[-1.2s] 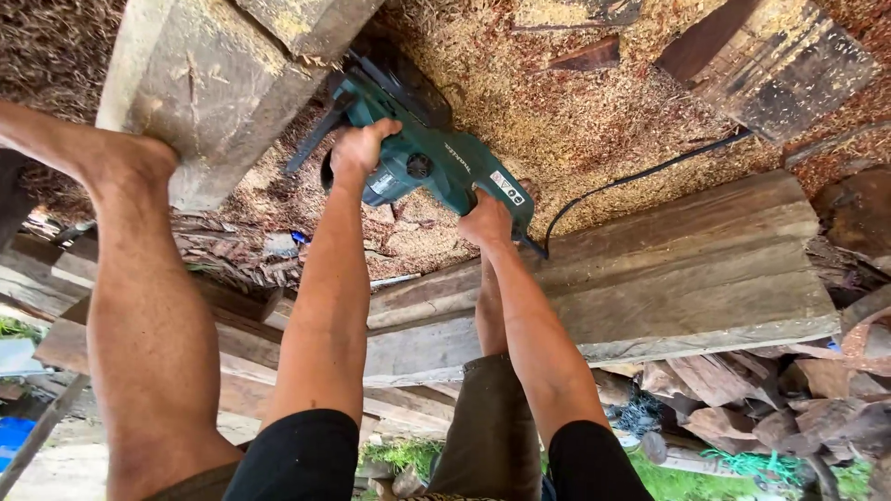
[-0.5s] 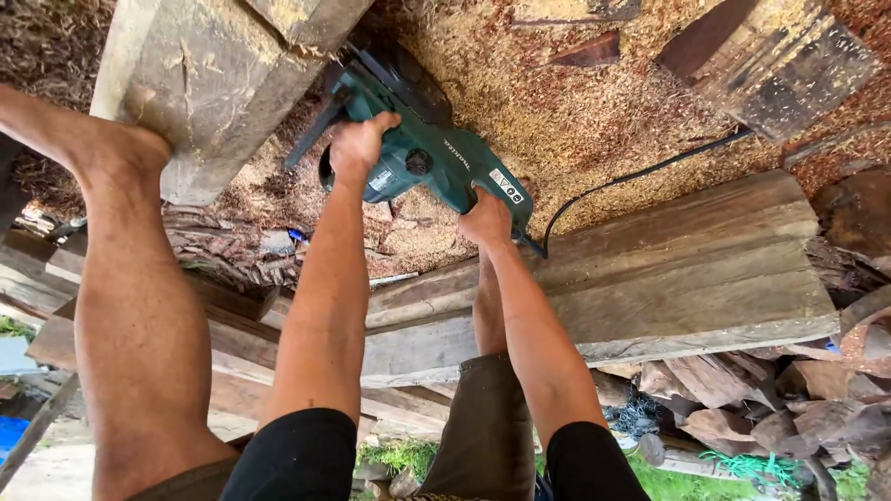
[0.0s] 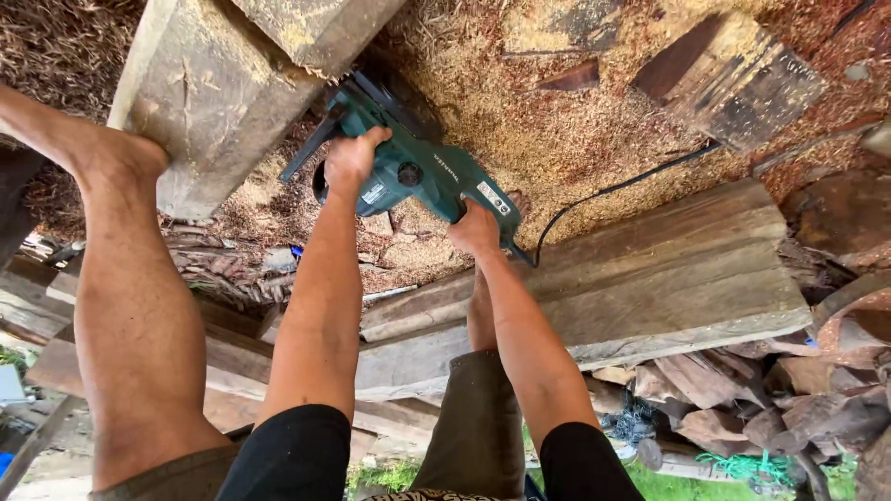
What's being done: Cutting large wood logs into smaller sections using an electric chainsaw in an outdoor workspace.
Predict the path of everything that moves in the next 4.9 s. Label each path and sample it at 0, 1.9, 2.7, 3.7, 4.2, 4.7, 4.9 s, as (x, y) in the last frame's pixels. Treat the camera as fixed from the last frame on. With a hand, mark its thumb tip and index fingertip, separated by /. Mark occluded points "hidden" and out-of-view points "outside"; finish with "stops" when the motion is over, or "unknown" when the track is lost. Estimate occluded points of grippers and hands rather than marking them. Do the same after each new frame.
green electric chainsaw: (401, 156) (384, 147) (390, 140) (419, 149) (398, 161) (402, 150) (408, 161)
short hewn log section: (320, 28) hidden outside outside outside outside outside
left hand: (387, 136)/(371, 149) (395, 111)/(392, 147) (397, 118)/(383, 133) (410, 132)/(375, 151) (392, 157)/(362, 169) (402, 138)/(367, 151) (405, 150)/(363, 157)

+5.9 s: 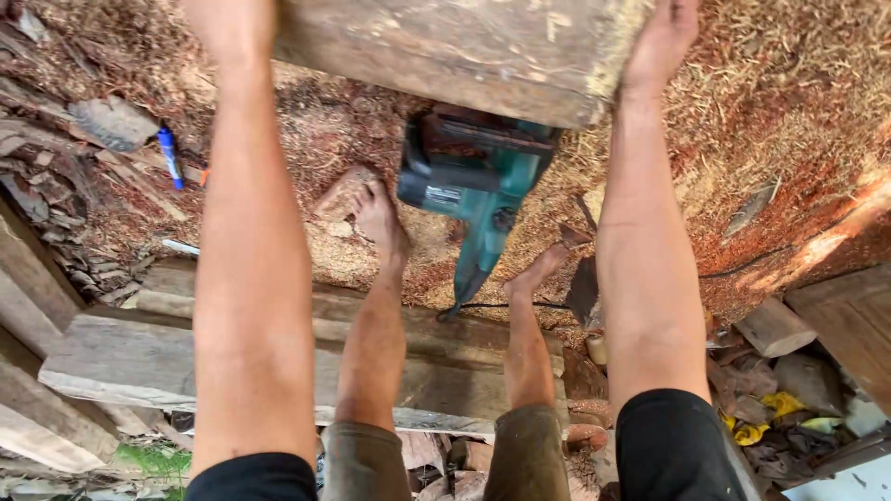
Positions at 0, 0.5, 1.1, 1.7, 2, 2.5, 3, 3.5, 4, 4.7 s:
short hewn log section with orange end grain: (445, 49) outside outside (376, 257) (520, 306) (794, 260) hidden hidden hidden hidden
left hand: outside outside outside (204, 167)/(199, 175) (445, 238)/(414, 233) outside (731, 303)/(761, 258) (646, 308)/(654, 260) (415, 397)/(357, 373) (421, 403)/(381, 366)
right hand: outside outside (550, 52)/(546, 47) (515, 292)/(518, 269) (593, 351)/(575, 329) (648, 326)/(629, 315) (592, 370)/(579, 368) (603, 379)/(592, 374) (597, 380)/(589, 369) (508, 398)/(505, 371)

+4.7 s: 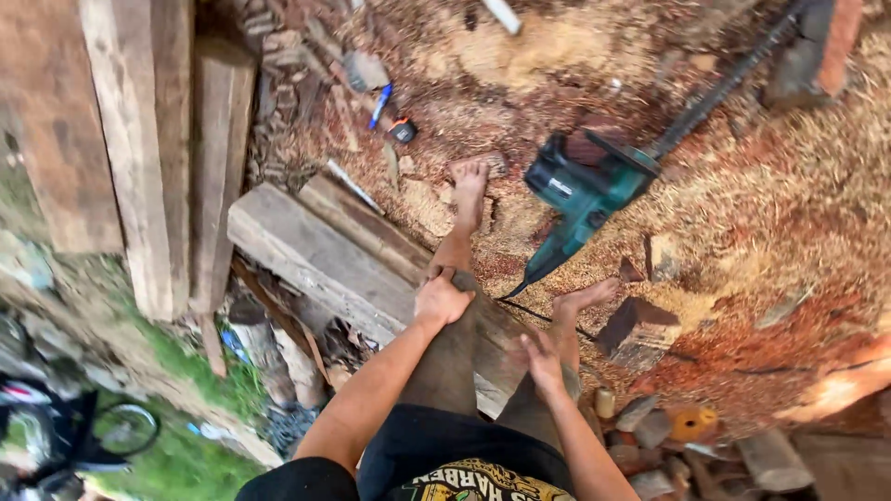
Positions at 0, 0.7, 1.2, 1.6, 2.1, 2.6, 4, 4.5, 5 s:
left hand: (473, 294)/(452, 266) (481, 315)/(469, 297) (481, 342)/(469, 312) (471, 391)/(452, 357) (440, 398)/(441, 386) (367, 355)/(372, 342) (402, 378)/(410, 370) (356, 341)/(377, 330) (467, 343)/(495, 330)
right hand: (521, 340)/(523, 327) (544, 387)/(560, 357) (619, 426)/(615, 428) (698, 425)/(696, 418) (649, 424)/(659, 397) (611, 425)/(630, 392) (439, 247)/(469, 198) outside (141, 164)/(158, 116)

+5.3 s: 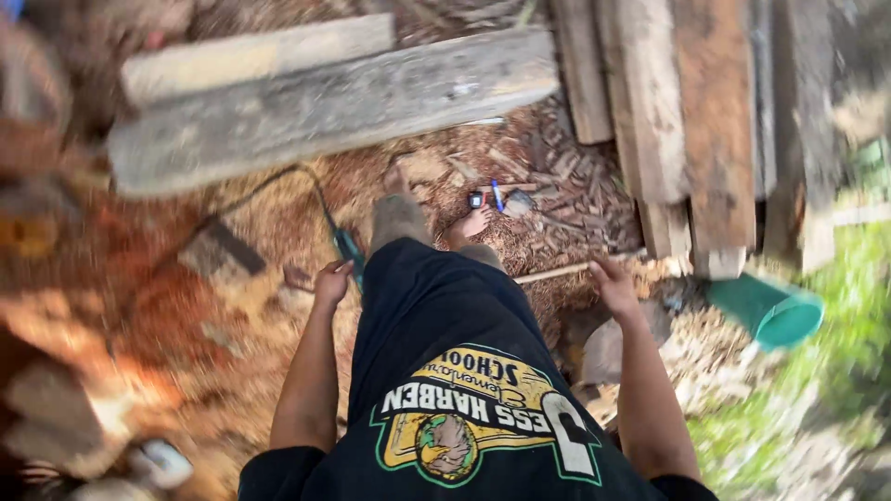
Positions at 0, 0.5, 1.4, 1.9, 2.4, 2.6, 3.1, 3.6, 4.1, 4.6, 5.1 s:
left hand: (352, 260)/(343, 258) (325, 144)/(320, 136) (473, 203)/(461, 184) (497, 215)/(490, 193) (511, 212)/(504, 189) (503, 196)/(498, 177) (515, 108)/(504, 95) (563, 146)/(540, 141) (629, 114)/(629, 70) outside outside
right hand: (589, 265)/(588, 257) (507, 328)/(507, 327) (566, 343)/(558, 341) (553, 344)/(545, 338) (548, 358)/(539, 353) (560, 361)/(552, 357) (597, 284)/(591, 281) (584, 272)/(576, 269) (666, 204)/(658, 201) (640, 212)/(630, 216) (669, 32)/(648, 47)

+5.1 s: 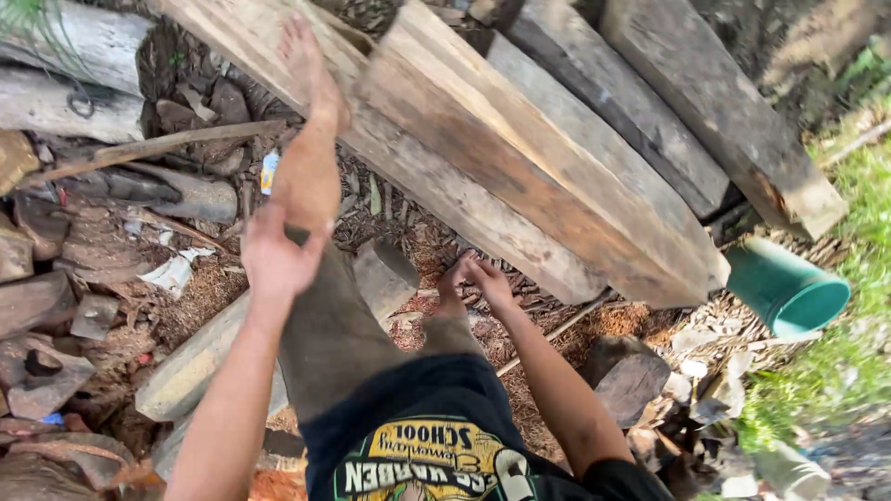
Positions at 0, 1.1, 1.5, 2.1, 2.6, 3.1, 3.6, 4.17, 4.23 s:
left hand: (334, 229)/(288, 186) (310, 11)/(311, 18) outside/(304, 6) (294, 150)/(278, 134) (322, 236)/(304, 219) (349, 373)/(319, 352) (417, 437)/(403, 431) outside/(515, 495) outside/(517, 487)
right hand: (472, 261)/(468, 260) (309, 178)/(310, 175) (305, 172)/(308, 179) (322, 207)/(324, 208) (515, 373)/(517, 372) (575, 360)/(572, 348) (649, 357)/(637, 345) (507, 424)/(502, 406) (497, 435)/(490, 417)

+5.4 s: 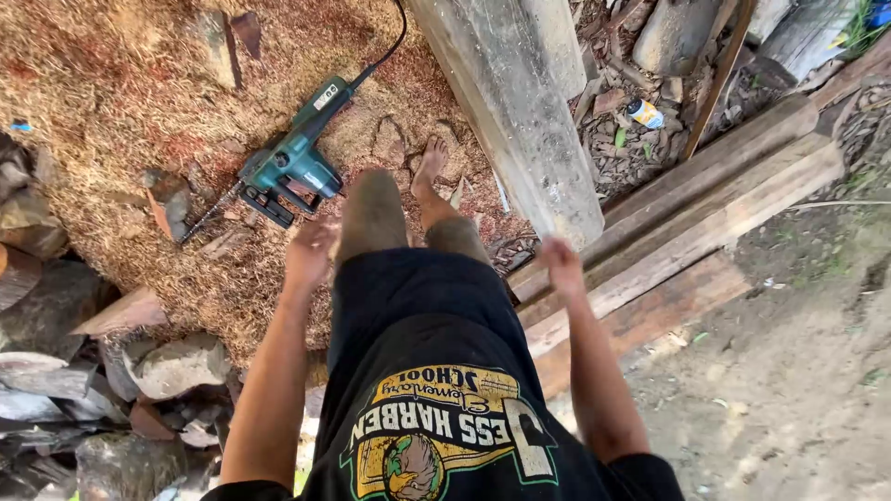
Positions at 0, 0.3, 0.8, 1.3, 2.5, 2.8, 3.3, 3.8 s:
long grey octagonal timber beam: (508, 104) (508, 104) (508, 104) outside outside outside outside outside
left hand: (339, 235)/(331, 222) (274, 177)/(273, 173) outside outside outside outside outside outside
right hand: (559, 250)/(555, 246) (546, 153)/(547, 145) outside outside outside outside outside outside

